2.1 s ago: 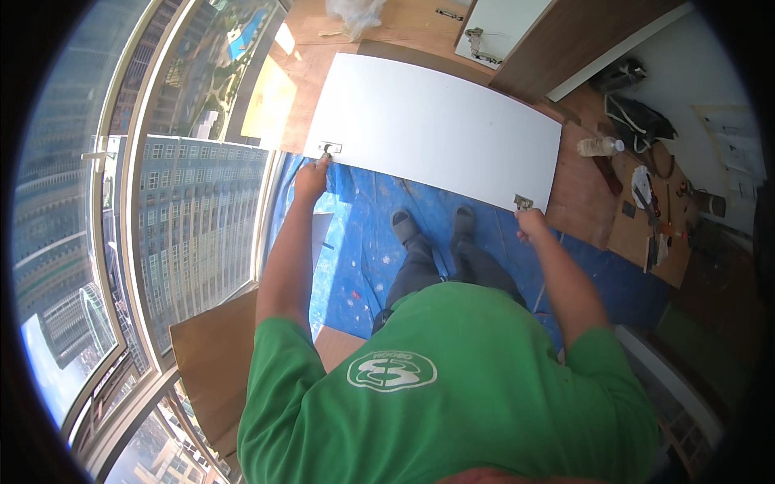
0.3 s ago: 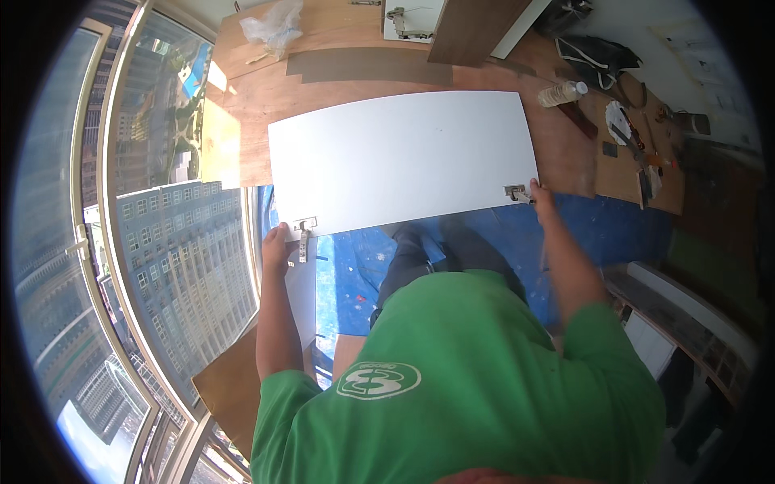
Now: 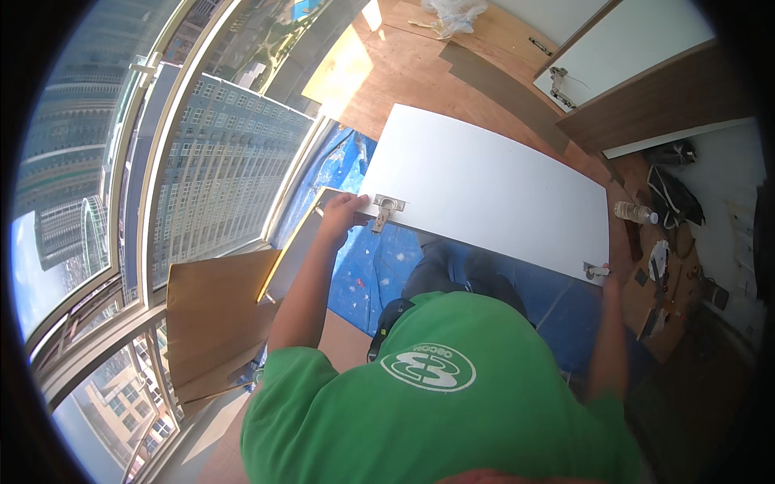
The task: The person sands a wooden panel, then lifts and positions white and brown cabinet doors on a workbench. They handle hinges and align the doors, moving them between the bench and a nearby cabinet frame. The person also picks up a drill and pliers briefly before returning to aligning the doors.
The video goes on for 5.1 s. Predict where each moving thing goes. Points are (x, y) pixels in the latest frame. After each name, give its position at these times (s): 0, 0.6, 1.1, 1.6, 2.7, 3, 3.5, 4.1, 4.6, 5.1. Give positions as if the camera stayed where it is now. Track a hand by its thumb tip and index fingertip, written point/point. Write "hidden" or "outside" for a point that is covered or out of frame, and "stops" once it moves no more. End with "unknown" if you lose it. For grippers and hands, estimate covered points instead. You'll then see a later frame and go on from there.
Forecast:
wide white and brown cabinet door: (496, 189) (540, 194) (555, 128) (539, 171) (533, 201) (531, 190) (539, 196) (530, 182) (535, 188) (535, 188)
left hand: (364, 196)/(364, 203) (369, 125)/(383, 122) (480, 216)/(475, 193) (458, 234)/(456, 214) (431, 210)/(432, 205) (423, 194)/(426, 187) (409, 176)/(415, 177) (409, 168)/(403, 178) (403, 235)/(393, 234) (403, 237)/(397, 237)
right hand: (606, 256)/(600, 265) (658, 209)/(658, 218) (666, 208)/(659, 206) (659, 224)/(657, 225) (591, 263)/(591, 257) (571, 263)/(579, 254) (545, 268)/(555, 266) (542, 322)/(540, 327) (536, 309)/(534, 314) (534, 325)/(522, 335)

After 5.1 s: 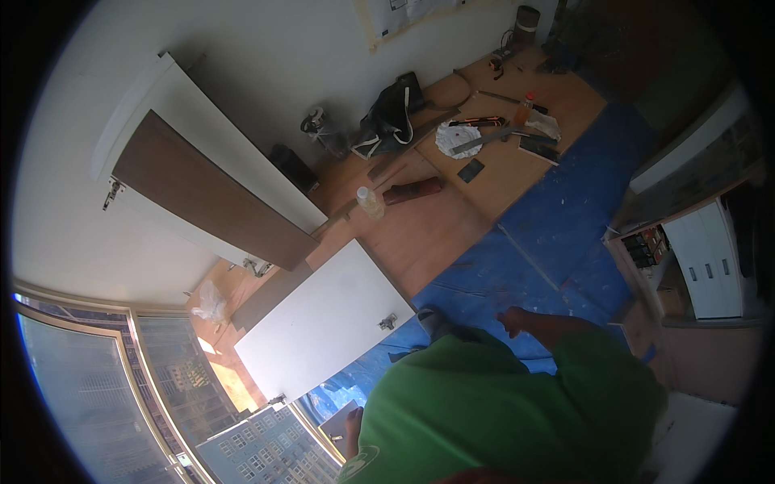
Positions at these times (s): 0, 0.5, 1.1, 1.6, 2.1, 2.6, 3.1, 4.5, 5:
wide white and brown cabinet door: (325, 318) (325, 318) (325, 318) (325, 318) (325, 318) (325, 318) (325, 318) (325, 318) (318, 333)
left hand: (358, 404)/(361, 405) (384, 399)/(384, 402) (483, 381)/(478, 387) (486, 376)/(483, 380) (443, 346)/(438, 354) (453, 305)/(457, 321) (518, 367)/(525, 375) (470, 421)/(476, 415) (408, 430)/(415, 429)
right hand: (493, 318)/(503, 330) (495, 219)/(500, 225) (446, 127)/(441, 124) (447, 118)/(442, 110) (507, 222)/(511, 228) (512, 194)/(510, 192) (476, 197)/(474, 196) (454, 279)/(461, 273) (415, 298)/(414, 296)

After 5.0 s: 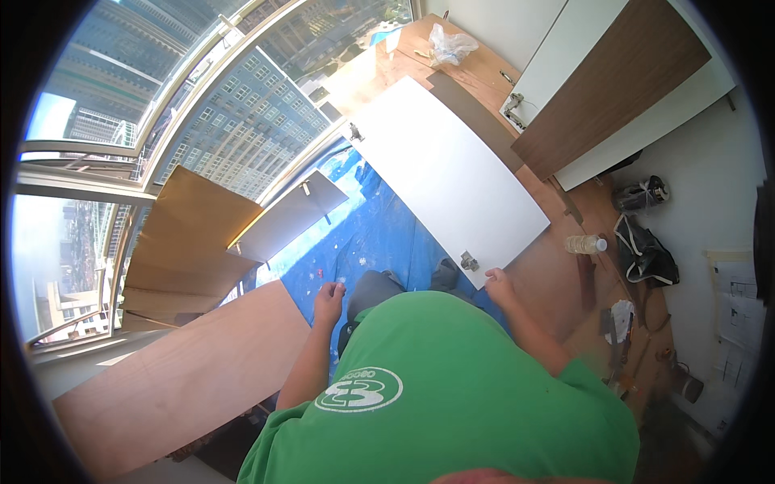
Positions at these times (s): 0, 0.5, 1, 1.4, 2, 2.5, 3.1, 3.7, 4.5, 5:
wide white and brown cabinet door: (446, 179) (446, 176) (440, 158) (449, 134) (445, 116) (433, 48) (347, 27) (318, 25) (283, 34) (274, 34)
left hand: (341, 284)/(342, 289) (339, 148)/(338, 152) (372, 110)/(370, 108) (366, 163)/(378, 143) (373, 180)/(374, 126) (358, 86)/(344, 56) (301, 35)/(293, 25) (257, 26)/(250, 19) (223, 34)/(222, 31) (215, 42)/(222, 34)
right hand: (485, 280)/(486, 276) (503, 282)/(498, 287) (510, 285)/(499, 296) (531, 268)/(513, 285) (500, 170)/(480, 191) (396, 26)/(385, 57) (447, 319)/(446, 330) (490, 228)/(486, 234) (502, 168)/(510, 169) (456, 118)/(477, 105)

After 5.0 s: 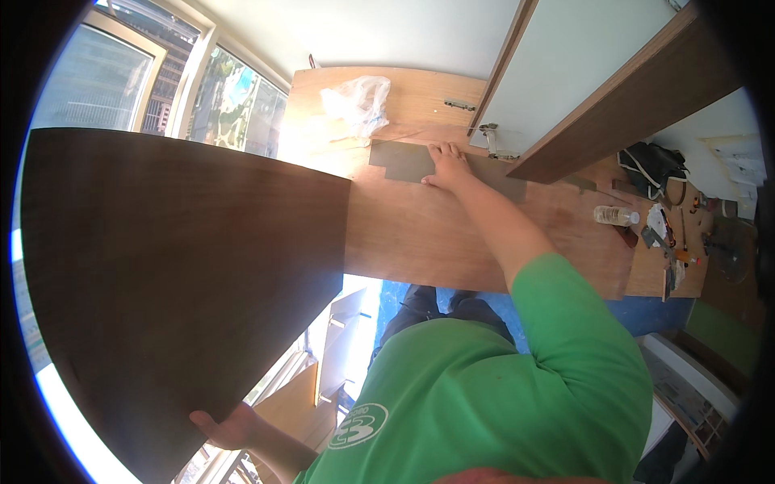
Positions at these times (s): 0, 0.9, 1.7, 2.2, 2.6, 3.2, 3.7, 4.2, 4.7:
wide white and brown cabinet door: (182, 272) (189, 278) (194, 283) (194, 281) (208, 269) (223, 276) (222, 268) (217, 278) (209, 273)
thin brown laminate strip: (446, 167) (455, 180) (478, 219) (554, 236) (704, 277) (651, 256) (633, 264) (640, 286) (634, 289)
narrow brown cabinet door: (624, 103) (624, 103) (624, 103) (624, 103) (624, 103) (624, 103) (624, 103) (614, 63) (612, 99)
left hand: (191, 417)/(172, 389) (190, 424)/(169, 396) (192, 426)/(170, 395) (197, 421)/(174, 391) (206, 413)/(175, 395) (232, 404)/(201, 394) (235, 399)/(202, 393) (232, 404)/(201, 395) (227, 411)/(191, 401)
right hand: (427, 180)/(433, 147) (405, 203)/(407, 171) (407, 251)/(412, 235) (448, 202)/(467, 218) (525, 130)/(522, 165) (539, 113)/(527, 106) (519, 119)/(530, 101) (519, 142)/(524, 126) (521, 151)/(531, 128)

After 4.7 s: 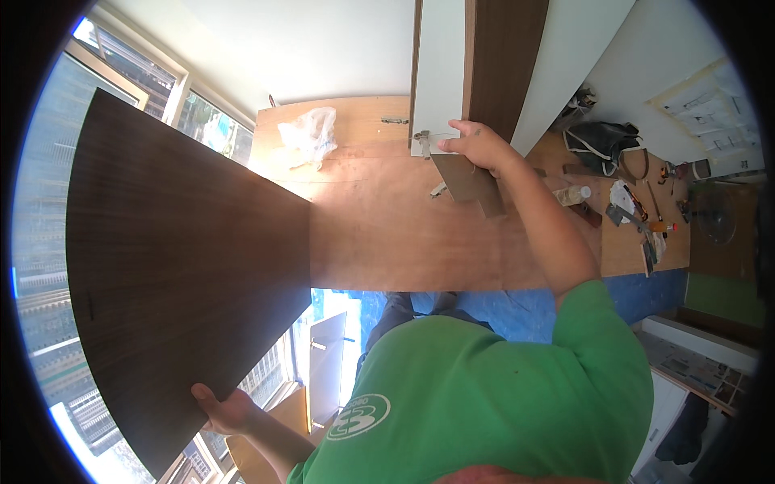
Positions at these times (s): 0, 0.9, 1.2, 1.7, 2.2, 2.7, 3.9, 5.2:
wide white and brown cabinet door: (182, 266) (179, 276) (189, 269) (199, 264) (202, 261) (209, 265) (198, 266) (181, 258)
thin brown laminate strip: (469, 183) (499, 180) (505, 188) (522, 163) (530, 173) (530, 174) (535, 192) (466, 199)
narrow brown cabinet door: (503, 73) (496, 81) (504, 61) (525, 57) (525, 57) (525, 57) (525, 57) (372, 135)
left hand: (191, 386)/(163, 381) (195, 396)/(169, 390) (202, 391)/(177, 387) (211, 384)/(183, 380) (214, 381)/(184, 376) (222, 380)/(192, 377) (216, 386)/(187, 385) (198, 385)/(170, 377)
right hand: (439, 145)/(454, 126) (454, 137)/(454, 130) (463, 138)/(463, 136) (517, 96)/(523, 100) (526, 94)/(523, 94) (532, 97)/(531, 102) (547, 107)/(544, 107) (429, 158)/(443, 158)

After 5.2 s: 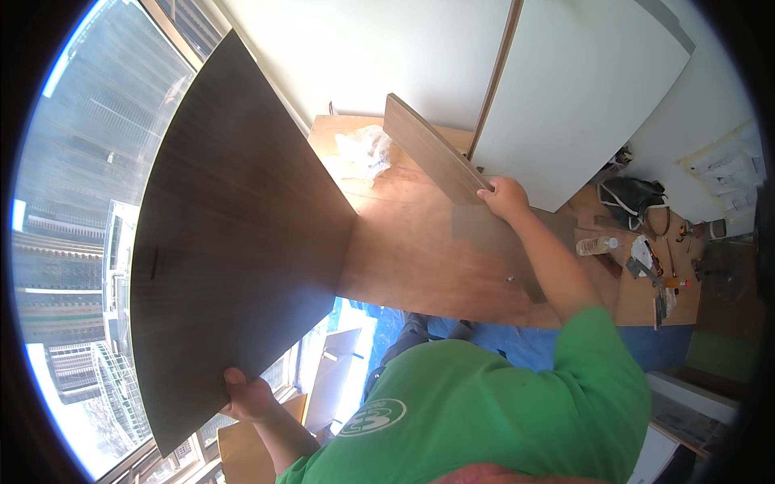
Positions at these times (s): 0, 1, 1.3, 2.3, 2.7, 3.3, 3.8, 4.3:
wide white and brown cabinet door: (236, 242) (243, 255) (250, 265) (279, 263) (282, 259) (272, 260) (331, 272) (482, 319)
thin brown laminate strip: (509, 236) (576, 243) (564, 224) (559, 211) (583, 211) (685, 262) (708, 323) (719, 396)
narrow brown cabinet door: (446, 163) (626, 153) (598, 141) (587, 115) (584, 147) stops
left hand: (229, 374)/(198, 361) (209, 374)/(187, 362) (222, 390)/(199, 379) (264, 386)/(234, 378) (272, 385)/(242, 381) (259, 389)/(227, 383) (321, 382)/(294, 384) (473, 384)/(464, 370)
right hand: (481, 193)/(493, 195) (594, 196)/(589, 191) (576, 183)/(572, 189) (574, 174)/(569, 171) (597, 171)/(593, 168) (726, 197)/(709, 184) unknown

